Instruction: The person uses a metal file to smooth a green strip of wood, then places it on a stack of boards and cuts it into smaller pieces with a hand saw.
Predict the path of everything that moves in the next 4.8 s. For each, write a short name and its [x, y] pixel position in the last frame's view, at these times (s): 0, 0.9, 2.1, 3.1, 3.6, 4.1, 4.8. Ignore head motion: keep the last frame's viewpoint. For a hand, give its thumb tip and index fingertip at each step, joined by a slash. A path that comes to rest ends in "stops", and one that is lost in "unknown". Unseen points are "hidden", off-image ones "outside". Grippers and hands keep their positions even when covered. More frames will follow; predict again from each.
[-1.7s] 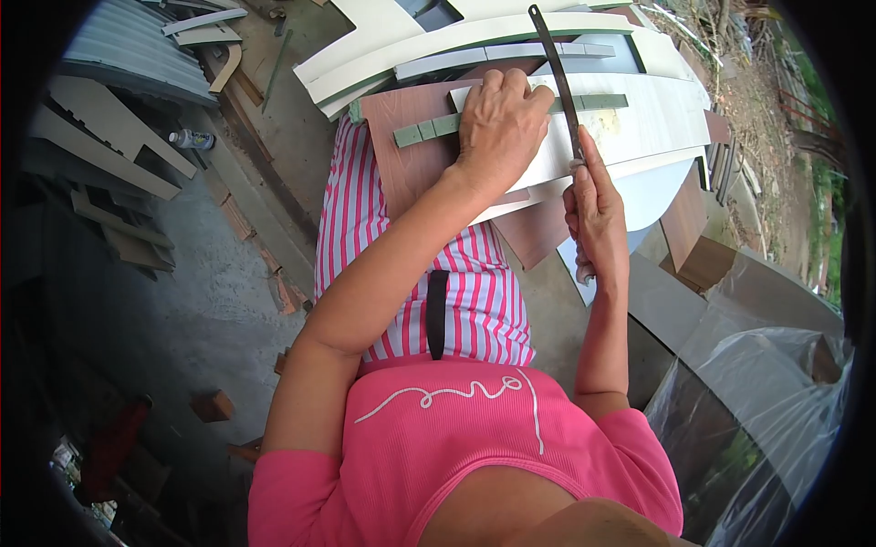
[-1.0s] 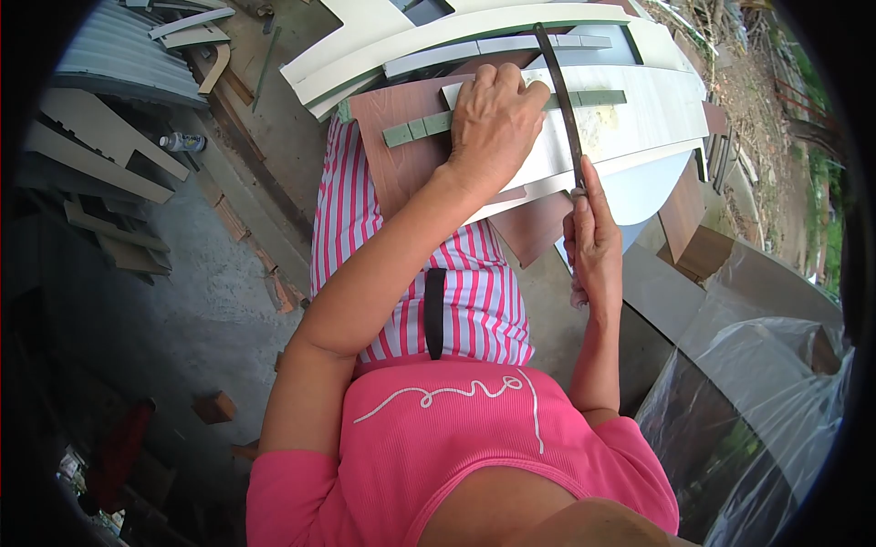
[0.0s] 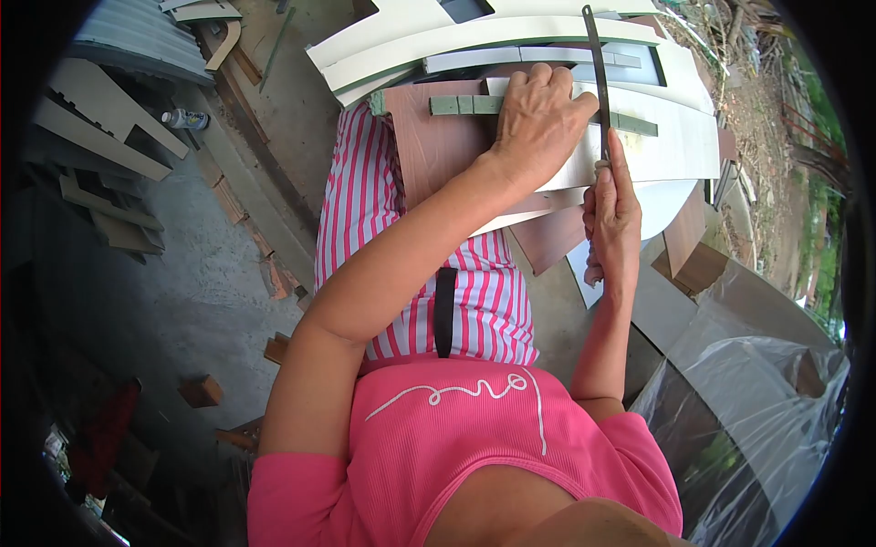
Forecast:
hacksaw blade with cloth-wrapped handle: [605, 133] [604, 139] [598, 204] [596, 161] [595, 199] [595, 138] [638, 175]
green notched wood strip: [547, 108] [545, 108] [537, 94] stops
left hand: [576, 122]/[578, 108] [573, 118]/[576, 102] [565, 108]/[569, 89] stops
right hand: [604, 174]/[608, 138] [602, 180]/[609, 145] [592, 246]/[599, 211] [592, 209]/[597, 172] [590, 241]/[597, 205] [592, 178]/[598, 143] [623, 225]/[644, 186]

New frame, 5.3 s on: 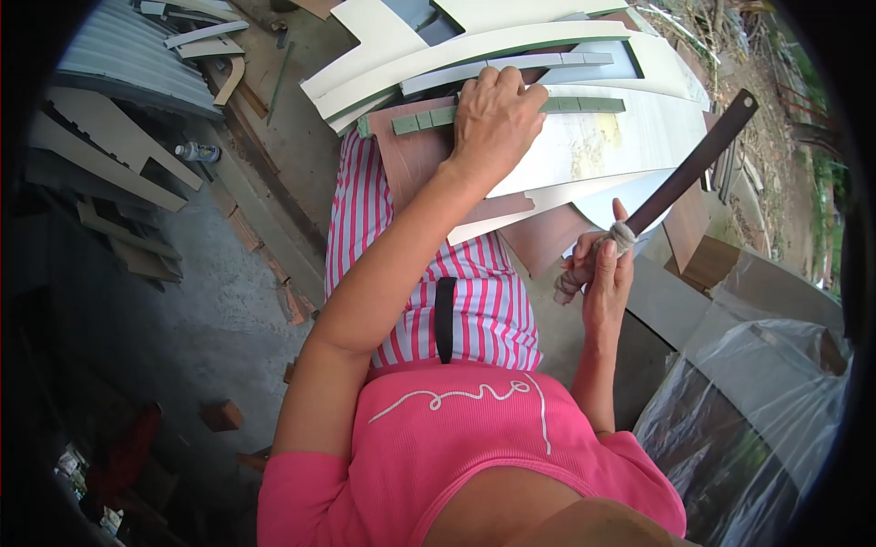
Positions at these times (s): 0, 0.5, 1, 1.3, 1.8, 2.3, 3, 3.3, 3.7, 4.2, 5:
hacksaw blade with cloth-wrapped handle: [658, 202] [584, 168] [573, 168] [576, 175] [575, 169] [569, 138] [573, 147] [575, 154] [579, 172] [574, 160] [574, 163]
right hand: [615, 234]/[628, 204] [572, 221]/[593, 191] [565, 220]/[577, 195] [569, 225]/[583, 198] [570, 220]/[580, 195] [567, 193]/[576, 172] [574, 201]/[582, 185] [574, 208]/[582, 191] [578, 227]/[583, 210] [574, 215]/[580, 200] [574, 218]/[578, 206]

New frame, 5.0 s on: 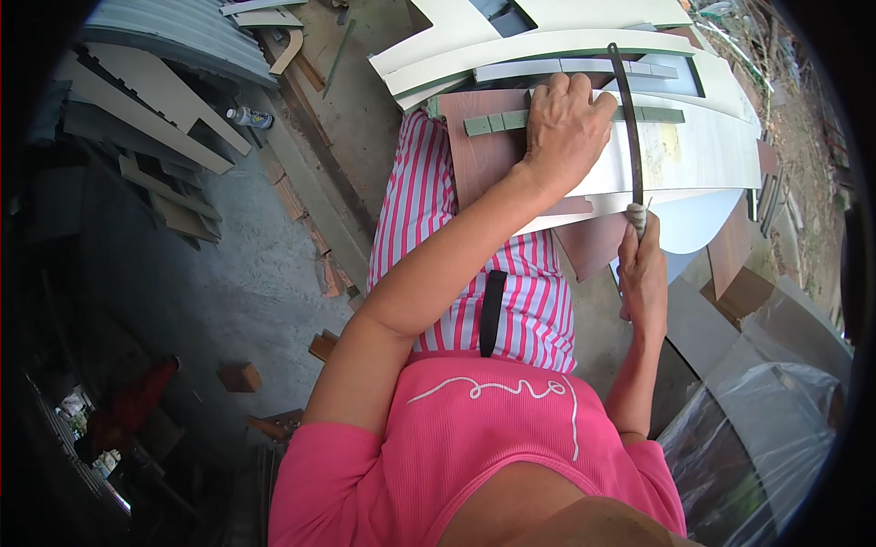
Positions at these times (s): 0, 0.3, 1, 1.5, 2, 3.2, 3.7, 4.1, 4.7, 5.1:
hacksaw blade with cloth-wrapped handle: [637, 174] [642, 208] [638, 203] [635, 179] [639, 194] [643, 194] [639, 155] [644, 205] [638, 168] [640, 191]
left hand: [602, 125]/[602, 108] [603, 125]/[603, 108] [603, 127]/[603, 111] [602, 125]/[600, 110] [605, 129]/[604, 114] [594, 121]/[593, 113] [596, 121]/[594, 115] [596, 121]/[592, 116] [597, 132]/[594, 127] [597, 129]/[594, 123]
right hand: [631, 229]/[635, 217] [633, 260]/[637, 248] [633, 254]/[636, 242] [628, 233]/[632, 223] [632, 245]/[635, 237] [634, 250]/[638, 239] [636, 212]/[642, 206] [636, 258]/[640, 246] [630, 223]/[636, 218] [632, 244]/[637, 238]

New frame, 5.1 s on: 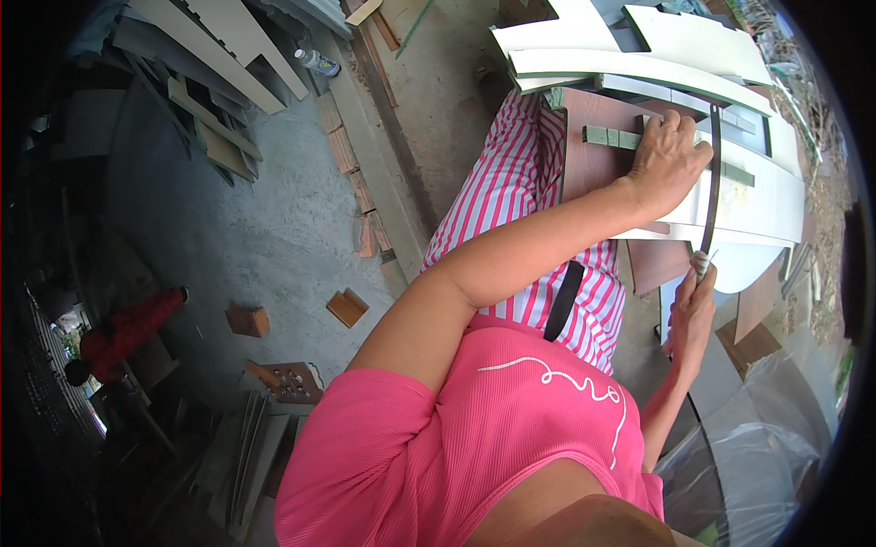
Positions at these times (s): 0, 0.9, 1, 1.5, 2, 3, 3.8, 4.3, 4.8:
hacksaw blade with cloth-wrapped handle: [709, 224] [710, 201] [710, 199] [709, 220] [705, 229] [704, 235] [704, 233] [706, 208] [701, 252]
right hand: [694, 269]/[697, 265] [697, 249]/[698, 242] [697, 247]/[699, 240] [694, 265]/[696, 257] [690, 274]/[693, 265] [688, 281]/[692, 272] [689, 278]/[693, 273] [692, 253]/[697, 252] [687, 296]/[693, 287]

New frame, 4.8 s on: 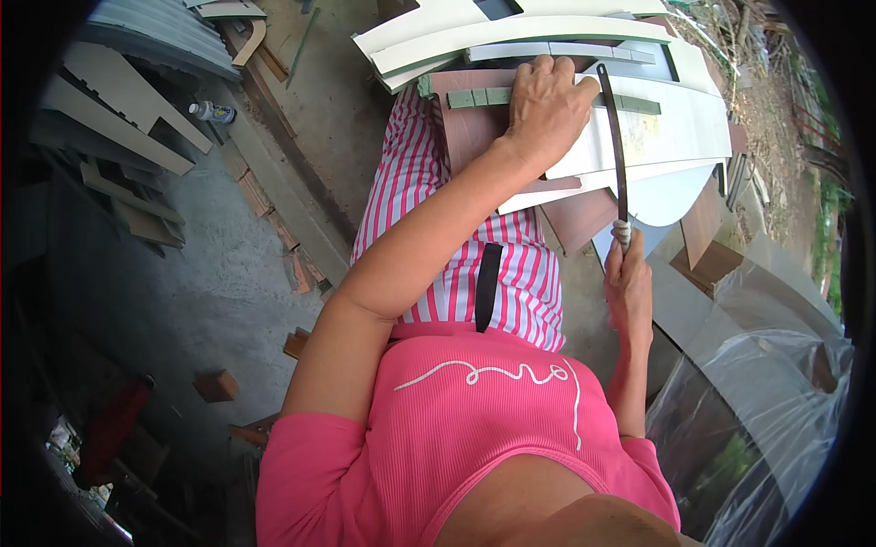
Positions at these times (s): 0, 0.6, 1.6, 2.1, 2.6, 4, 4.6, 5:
hacksaw blade with cloth-wrapped handle: [621, 193] [621, 171] [619, 141] [615, 136] [614, 136] [613, 172] [614, 163] [614, 161]
right hand: [618, 241]/[622, 230] [616, 219]/[618, 209] [615, 191]/[618, 185] [612, 185]/[615, 179] [610, 185]/[614, 183] [605, 223]/[607, 212] [609, 211]/[610, 208] [609, 207]/[610, 206]

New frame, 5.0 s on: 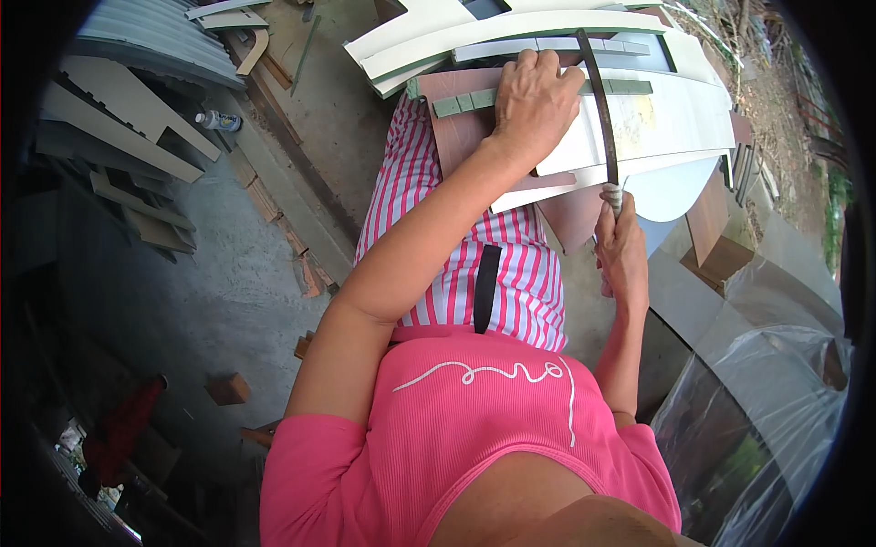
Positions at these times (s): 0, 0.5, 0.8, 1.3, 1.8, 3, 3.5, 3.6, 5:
hacksaw blade with cloth-wrapped handle: [610, 156] [605, 130] [612, 180] [605, 126] [612, 181] [602, 141] [607, 178] [606, 178] [597, 128]
right hand: [606, 204]/[608, 203] [602, 180]/[608, 184] [609, 229]/[610, 223] [602, 176]/[609, 180] [607, 231]/[610, 228] [599, 191]/[603, 196] [603, 226]/[604, 225] [603, 228]/[604, 226] [596, 175]/[598, 181]

